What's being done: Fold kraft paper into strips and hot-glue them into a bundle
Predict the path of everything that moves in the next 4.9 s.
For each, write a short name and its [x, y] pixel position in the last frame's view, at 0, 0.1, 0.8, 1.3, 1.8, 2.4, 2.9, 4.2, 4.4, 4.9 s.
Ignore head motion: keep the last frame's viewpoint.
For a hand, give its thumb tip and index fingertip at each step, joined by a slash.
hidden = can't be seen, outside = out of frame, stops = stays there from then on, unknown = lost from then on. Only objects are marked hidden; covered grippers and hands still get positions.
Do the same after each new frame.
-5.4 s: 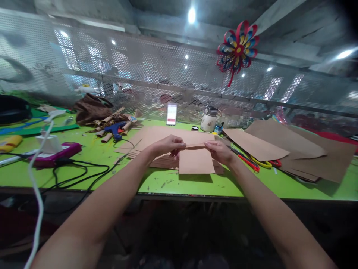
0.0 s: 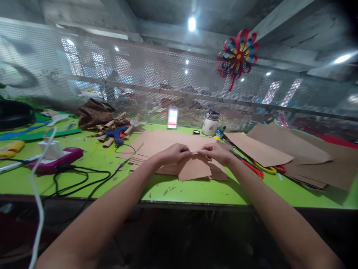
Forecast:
left hand: [193, 154]/[191, 158] [193, 155]/[190, 159] [191, 157]/[190, 158] [198, 158]/[195, 160] [194, 159]/[188, 162] [190, 157]/[186, 161] [190, 159]/[183, 163] [188, 157]/[185, 161] [191, 156]/[188, 160] [200, 158]/[204, 161]
right hand: [199, 152]/[201, 157] [200, 152]/[201, 156] [199, 158]/[198, 159] [199, 157]/[197, 159] [200, 158]/[202, 164] [204, 154]/[208, 158] [202, 158]/[202, 162] [202, 156]/[206, 161] [201, 154]/[201, 157] [210, 164]/[201, 154]

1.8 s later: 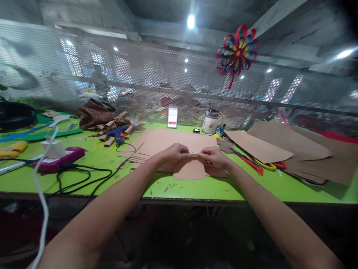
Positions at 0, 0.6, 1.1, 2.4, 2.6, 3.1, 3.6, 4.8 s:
pleated kraft paper sheet: [191, 167] [195, 163] [193, 165] [192, 163] [192, 163] [200, 163] [196, 156] [192, 166]
left hand: [194, 156]/[187, 160] [189, 155]/[186, 158] [190, 157]/[183, 161] [188, 154]/[185, 159] [190, 154]/[188, 157] [199, 155]/[204, 158] unknown
right hand: [199, 155]/[202, 161] [204, 152]/[207, 156] [201, 155]/[202, 160] [201, 153]/[205, 158] [201, 152]/[201, 155] [209, 160]/[200, 151] [204, 146]/[203, 149] [194, 159]/[194, 160]

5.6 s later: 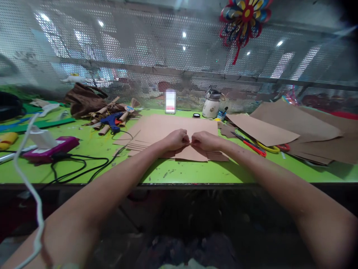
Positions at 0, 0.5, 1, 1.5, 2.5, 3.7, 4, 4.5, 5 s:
right hand: [193, 144]/[194, 145] [198, 145]/[196, 146] [199, 147]/[197, 147] [200, 149]/[198, 150] unknown

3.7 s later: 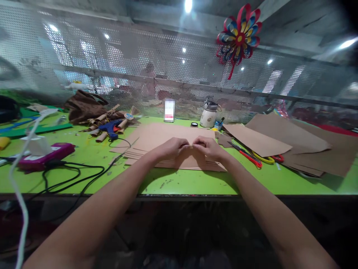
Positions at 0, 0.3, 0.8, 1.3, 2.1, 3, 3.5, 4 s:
pleated kraft paper sheet: [191, 158] [191, 158] [191, 158] [192, 158] [192, 154] [195, 148] [208, 152] [188, 142]
left hand: [188, 147]/[189, 149] [187, 149]/[190, 148] [193, 148]/[189, 152] [193, 148]/[190, 152] [187, 145]/[182, 151] [184, 142]/[181, 147] [195, 155]/[198, 157] unknown
right hand: [194, 146]/[192, 147] [194, 147]/[191, 149] [194, 148]/[191, 150] [195, 149]/[194, 151] [202, 142]/[202, 144] [205, 135]/[200, 139] [206, 155]/[197, 145] [198, 140]/[196, 142]

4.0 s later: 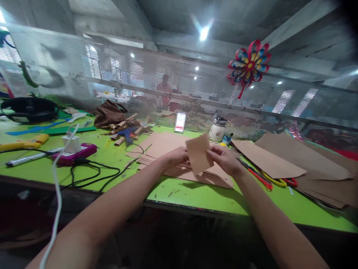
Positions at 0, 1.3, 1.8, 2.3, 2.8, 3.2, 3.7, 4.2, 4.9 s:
pleated kraft paper sheet: [199, 154] [196, 172] stops
right hand: [209, 153]/[206, 155] [199, 164]/[199, 165] [202, 165]/[201, 165] [206, 167]/[205, 168] [209, 172]/[207, 173] [210, 174]/[207, 175] [209, 165]/[203, 165] [202, 171]/[201, 170] [205, 165]/[204, 168]

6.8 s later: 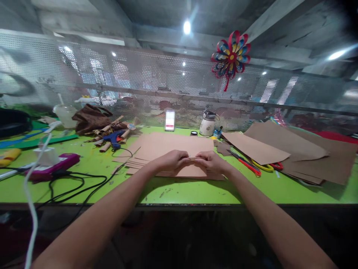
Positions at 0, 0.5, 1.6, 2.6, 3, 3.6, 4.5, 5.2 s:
pleated kraft paper sheet: [191, 167] [191, 170] [193, 169] [209, 171] [191, 153] [189, 166] [190, 167] [191, 167]
left hand: [191, 160]/[187, 164] [192, 163]/[188, 168] [189, 165]/[188, 168] [195, 168]/[194, 170] [187, 148]/[191, 152] [186, 160]/[185, 164] [189, 162]/[189, 163] [188, 163]/[189, 167]

